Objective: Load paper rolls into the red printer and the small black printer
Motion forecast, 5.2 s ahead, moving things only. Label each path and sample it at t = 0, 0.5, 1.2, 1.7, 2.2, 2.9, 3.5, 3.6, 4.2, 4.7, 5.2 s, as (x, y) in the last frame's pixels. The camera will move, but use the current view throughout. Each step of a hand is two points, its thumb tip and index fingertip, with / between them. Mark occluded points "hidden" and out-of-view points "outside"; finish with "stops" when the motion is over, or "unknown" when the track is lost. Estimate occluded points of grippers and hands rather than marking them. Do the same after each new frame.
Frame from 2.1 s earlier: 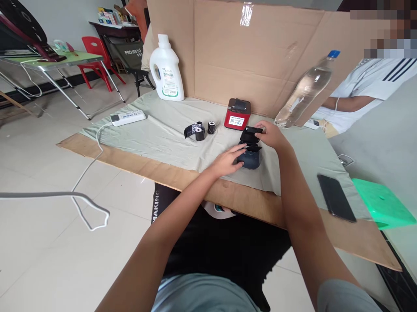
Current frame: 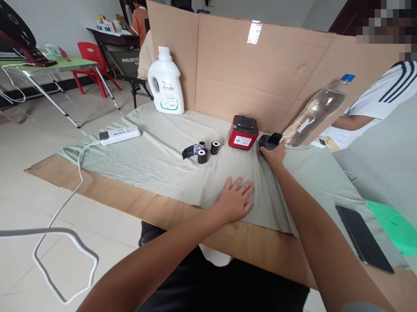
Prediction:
red printer: (244, 133) (245, 132) (256, 165) (256, 169) (256, 167) (256, 167) (256, 168) (256, 169) stops
black paper roll: hidden hidden hidden hidden hidden hidden hidden hidden (261, 155) (259, 149) (261, 164)
left hand: (253, 205)/(255, 191) (241, 138)/(242, 126) (235, 184)/(240, 158) (233, 184)/(240, 164) (234, 183)/(243, 165) (227, 180)/(241, 169) (227, 179)/(241, 168) (228, 179)/(242, 168) (228, 180)/(242, 168) (228, 180)/(241, 167) (238, 185)/(251, 173)
right hand: (261, 148)/(286, 140) (242, 140)/(256, 127) (252, 180)/(274, 161) (250, 185)/(275, 166) (250, 186)/(273, 167) (251, 187)/(270, 168) (251, 186)/(270, 166) (251, 186)/(271, 165) (276, 169)/(279, 150) (272, 145)/(271, 150) (275, 139)/(275, 162)

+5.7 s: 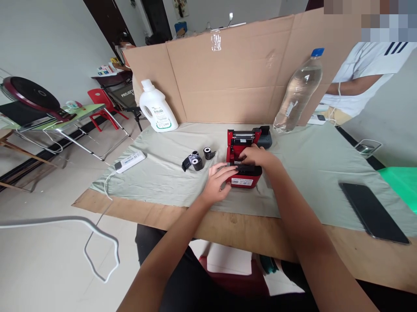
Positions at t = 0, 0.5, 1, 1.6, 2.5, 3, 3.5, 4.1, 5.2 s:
black paper roll: (241, 155) (240, 149) (235, 132) (237, 131) (208, 126) (185, 151) hidden hidden (185, 152)
black paper roll: (197, 164) (197, 164) (197, 164) (197, 164) (197, 164) (197, 164) (198, 163) (209, 156) (240, 162)
left hand: (228, 182)/(238, 172) (220, 156)/(222, 152) (233, 133)/(231, 127) (236, 134)/(232, 125) (207, 131)/(203, 120) (186, 154)/(185, 148) (197, 163)/(193, 157) (211, 148)/(204, 146) (242, 176)/(238, 166)
right hand: (241, 165)/(240, 163) (243, 153)/(239, 149) (241, 132)/(241, 130) (241, 130)/(240, 128) (224, 148)/(225, 141) (191, 213)/(183, 213) (193, 206)/(187, 203) (213, 163)/(208, 153) (242, 158)/(235, 156)

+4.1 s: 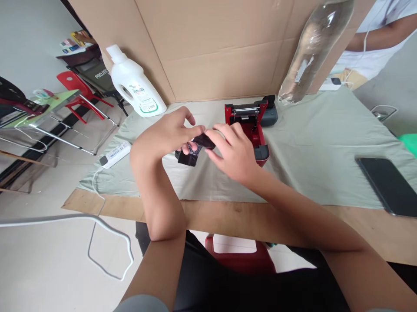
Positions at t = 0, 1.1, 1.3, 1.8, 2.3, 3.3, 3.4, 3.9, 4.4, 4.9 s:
small black printer: (270, 113) (270, 113) (270, 113) (270, 113) (270, 113) (270, 113) (270, 113) (263, 110) (264, 133) (262, 165)
red printer: (250, 135) (250, 135) (250, 135) (249, 149) (248, 150) (244, 139) (240, 124) (233, 114) stops
black paper roll: (204, 140) (243, 144) (244, 145) (251, 148) hidden hidden hidden hidden hidden hidden
left hand: (204, 131)/(195, 128) (246, 162)/(240, 150) (242, 169)/(242, 149) (236, 154)/(235, 162) (231, 141)/(229, 131) unknown
right hand: (209, 149)/(202, 137) (244, 140)/(235, 138) (247, 142)/(240, 142) (254, 119)/(250, 111) (256, 142)/(244, 131) (245, 154)/(258, 125) (240, 139)/(251, 113) (254, 114)/(268, 100) (255, 143)/(276, 127) (250, 174)/(276, 156)

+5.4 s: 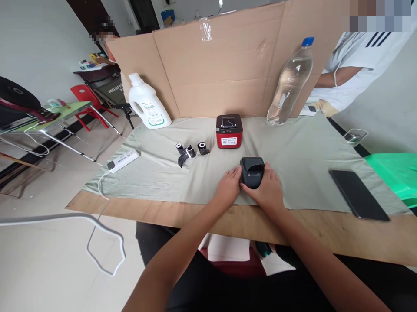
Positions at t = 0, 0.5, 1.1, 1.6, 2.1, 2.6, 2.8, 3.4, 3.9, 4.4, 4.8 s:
black paper roll: hidden hidden hidden (253, 165) (253, 165) (252, 148) (229, 140) (224, 120) (221, 117) (219, 118) (185, 120)
left hand: (236, 182)/(241, 167) (237, 182)/(240, 167) (238, 180)/(242, 167) (238, 182)/(241, 167) (238, 181)/(240, 168) (240, 182)/(243, 171) (225, 167)/(227, 163) (223, 125)/(223, 117) (220, 121)/(218, 115) (221, 124)/(216, 113) (188, 121)/(185, 115)
right hand: (243, 182)/(266, 162) (242, 182)/(267, 162) (247, 179)/(264, 166) (268, 157)/(260, 153) (257, 166)/(254, 164) (256, 154)/(258, 150) (234, 147)/(238, 139) (226, 121)/(228, 121) (222, 121)/(226, 116) (220, 117)/(224, 120) (205, 142)/(207, 140)

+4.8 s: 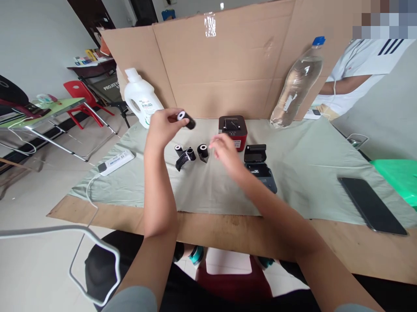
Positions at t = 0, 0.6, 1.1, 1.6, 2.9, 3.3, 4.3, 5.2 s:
black paper roll: (203, 152) (203, 152) (203, 152) (205, 145) (224, 127) (223, 131) (223, 132) (260, 141)
black paper roll: (186, 120) (171, 147) hidden hidden hidden hidden (172, 149) (172, 149)
left hand: (190, 121)/(186, 114) (176, 152)/(173, 148) (192, 145)/(192, 138) (207, 141)/(203, 142) (221, 134)/(221, 128) (219, 139)/(221, 133) (224, 140)/(224, 136) (251, 145)/(252, 129)
right hand: (208, 144)/(210, 143) (183, 190)/(182, 186) (183, 191)/(182, 185) (192, 175)/(190, 171) (223, 132)/(222, 130) (226, 140)/(222, 130) (226, 140)/(221, 128) (260, 151)/(262, 139)

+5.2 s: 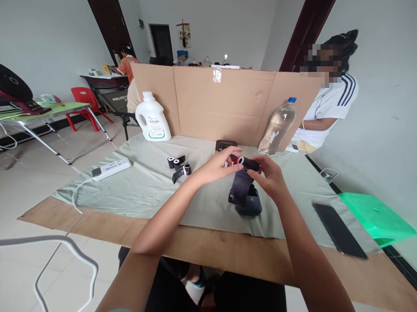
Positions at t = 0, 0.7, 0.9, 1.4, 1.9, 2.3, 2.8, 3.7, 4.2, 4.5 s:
small black printer: (249, 201) (250, 200) (250, 200) (250, 199) (251, 199) (250, 200) (250, 200) (250, 157) stops
red printer: (226, 150) (226, 150) (226, 150) (226, 150) (226, 150) (226, 150) (226, 150) (226, 150) (226, 152) (235, 172)
black paper roll: (248, 164) (248, 189) (247, 190) (248, 192) hidden hidden hidden hidden hidden hidden
left hand: (241, 166)/(243, 154) (241, 206)/(245, 201) (242, 205)/(245, 203) (243, 206)/(247, 205) (244, 205)/(247, 204) (240, 202)/(243, 202) (236, 199)/(239, 201) (237, 235)/(251, 225) (221, 162)/(218, 147) (222, 191)/(218, 168)
right hand: (248, 172)/(250, 162) (249, 190)/(246, 183) (249, 190)/(246, 182) (249, 188)/(253, 182) (253, 177)/(250, 177) (252, 190)/(249, 180) (256, 197)/(256, 190) (243, 164)/(259, 156) (223, 164)/(237, 149) (231, 187)/(247, 167)

